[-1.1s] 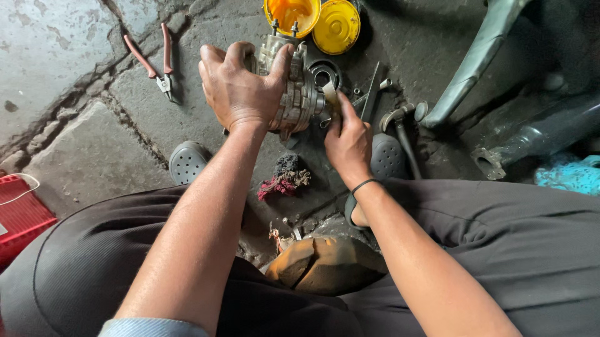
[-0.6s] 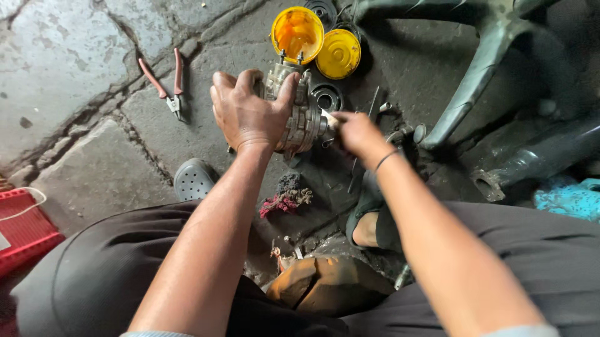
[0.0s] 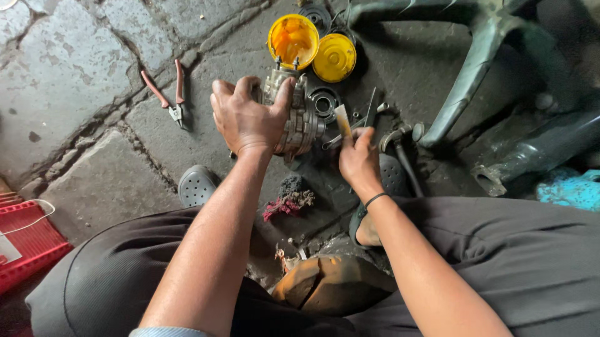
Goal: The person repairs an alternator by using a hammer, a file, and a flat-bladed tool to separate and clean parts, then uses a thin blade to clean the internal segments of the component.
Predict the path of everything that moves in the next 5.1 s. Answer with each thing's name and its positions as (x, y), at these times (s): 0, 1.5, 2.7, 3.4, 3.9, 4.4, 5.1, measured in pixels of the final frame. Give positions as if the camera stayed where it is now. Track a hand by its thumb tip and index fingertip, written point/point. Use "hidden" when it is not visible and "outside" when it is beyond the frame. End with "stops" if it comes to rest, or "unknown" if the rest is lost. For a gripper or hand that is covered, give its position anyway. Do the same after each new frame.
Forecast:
small metal-headed hammer: (344, 125) (341, 123) (332, 115) (333, 116) (346, 108) (330, 140) (334, 127)
right hand: (348, 132)/(355, 133) (345, 130)/(346, 111) (343, 127)/(343, 111) (339, 122)/(340, 100) (345, 120)/(348, 98) (329, 145)/(326, 135) (338, 138)/(338, 115)

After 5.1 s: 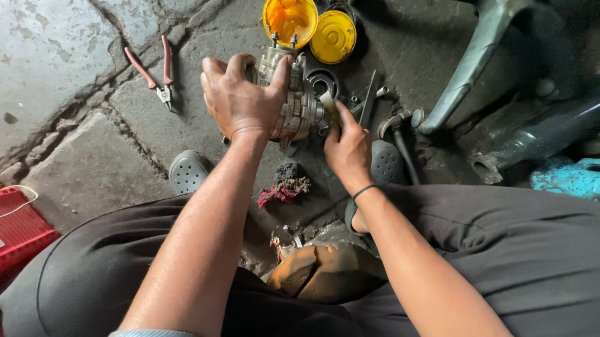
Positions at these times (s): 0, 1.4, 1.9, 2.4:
small metal-headed hammer: (331, 110) (333, 111) (331, 105) (342, 96)
right hand: (335, 122)/(335, 98) (337, 117)/(335, 99) (336, 114)/(336, 96) (348, 96)/(338, 89)

